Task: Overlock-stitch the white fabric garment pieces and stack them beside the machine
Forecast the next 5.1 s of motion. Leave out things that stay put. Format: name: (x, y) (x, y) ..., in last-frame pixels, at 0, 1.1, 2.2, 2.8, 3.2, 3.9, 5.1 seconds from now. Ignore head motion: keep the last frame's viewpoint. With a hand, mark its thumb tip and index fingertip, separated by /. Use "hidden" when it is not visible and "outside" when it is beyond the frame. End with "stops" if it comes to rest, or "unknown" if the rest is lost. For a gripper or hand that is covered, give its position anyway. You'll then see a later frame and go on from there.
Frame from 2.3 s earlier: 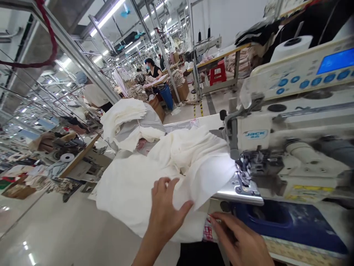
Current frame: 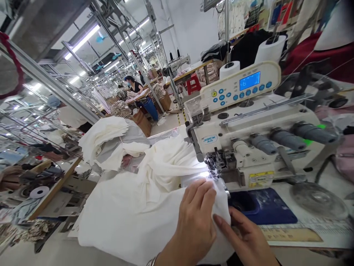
white fabric garment piece: (174, 222) (189, 215) (187, 190) (174, 180) (177, 188) (165, 160) (165, 158)
white fabric garment piece: (113, 218) (113, 218) (113, 218) (113, 218) (113, 218) (147, 231) (168, 226)
left hand: (208, 207)/(220, 193) (173, 203)/(177, 212) (177, 164)/(180, 159) (201, 186)/(200, 175) (166, 180)/(164, 172) (134, 148)/(133, 141) (128, 190)/(128, 187)
right hand: (215, 217)/(212, 216) (222, 215)/(221, 215) (219, 208)/(219, 214) unknown

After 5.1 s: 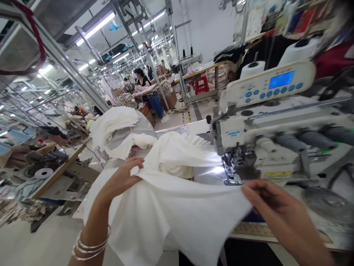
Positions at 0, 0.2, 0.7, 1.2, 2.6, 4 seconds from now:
white fabric garment piece: (180, 214) (199, 209) (186, 207) (196, 205) (199, 188) (183, 190)
left hand: (141, 177)/(141, 174) (188, 182)/(198, 171) (223, 188)/(224, 173) (225, 185)/(227, 168) (185, 162)/(180, 172) (170, 197)/(170, 185)
right hand: (249, 192)/(248, 196) (237, 177)/(240, 181) (222, 216)/(220, 223) (238, 216)/(233, 219) (231, 204)/(226, 206) unknown

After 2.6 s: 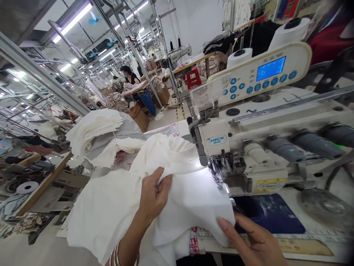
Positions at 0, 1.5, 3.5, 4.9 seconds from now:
white fabric garment piece: (183, 203) (172, 198) (163, 153) (163, 153)
white fabric garment piece: (100, 211) (100, 211) (169, 215) (183, 217)
left hand: (167, 173)/(161, 185) (155, 210)/(155, 197) (106, 191)/(114, 176) (178, 213)/(175, 204)

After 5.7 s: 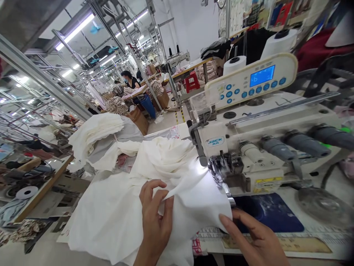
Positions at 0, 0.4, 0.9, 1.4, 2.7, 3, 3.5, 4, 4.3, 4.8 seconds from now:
white fabric garment piece: (180, 211) (180, 203) (168, 199) (160, 189) (163, 161) stops
white fabric garment piece: (102, 214) (102, 214) (102, 214) (102, 214) (138, 242) (131, 239) outside outside (164, 247) (168, 230)
left hand: (166, 196)/(171, 200) (163, 178)/(168, 174) (206, 197)/(204, 176) (195, 165)/(193, 155) (141, 212)/(137, 204) (97, 177)/(98, 173) outside (124, 209)/(117, 217) (200, 221)/(204, 198) (206, 216)/(198, 193)
right hand: (222, 221)/(220, 223) (223, 217)/(222, 222) (224, 214)/(226, 224) (209, 226)/(213, 236) (167, 238)/(171, 244) (171, 223)/(180, 226) unknown

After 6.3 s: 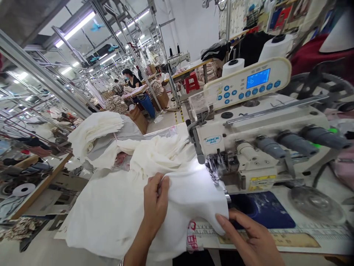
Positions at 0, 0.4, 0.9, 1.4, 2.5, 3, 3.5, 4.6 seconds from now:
white fabric garment piece: (183, 203) (178, 192) (167, 185) (165, 185) (161, 156) stops
white fabric garment piece: (102, 211) (102, 211) (102, 211) (102, 211) (149, 222) outside (169, 220) (168, 214)
left hand: (166, 178)/(162, 193) (167, 164)/(168, 165) (202, 191)/(201, 174) (163, 203)/(156, 192) (147, 146)/(149, 140) outside (123, 192)/(125, 191) (204, 207)/(202, 185)
right hand: (219, 218)/(216, 223) (219, 212)/(218, 215) (222, 203)/(230, 224) (205, 223)/(202, 223) unknown

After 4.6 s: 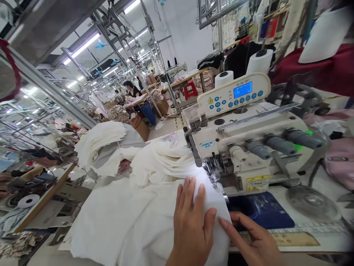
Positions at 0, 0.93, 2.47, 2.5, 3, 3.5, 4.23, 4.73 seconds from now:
white fabric garment piece: (171, 218) (184, 212) (176, 193) (175, 195) (157, 160) (158, 165) stops
white fabric garment piece: (105, 222) (105, 222) (105, 222) (105, 222) (139, 240) (121, 239) outside (153, 253)
left hand: (205, 208)/(201, 187) (171, 193)/(175, 195) (169, 186)/(162, 175) (166, 194)/(161, 184) (125, 151)/(124, 142) (166, 225)/(171, 225) (147, 229)/(141, 223) (113, 196)/(121, 192)
right hand: (221, 223)/(218, 222) (219, 221)/(219, 226) (207, 228)/(206, 231) (203, 227)/(202, 227) (188, 215)/(189, 220) (182, 246)/(183, 254) unknown

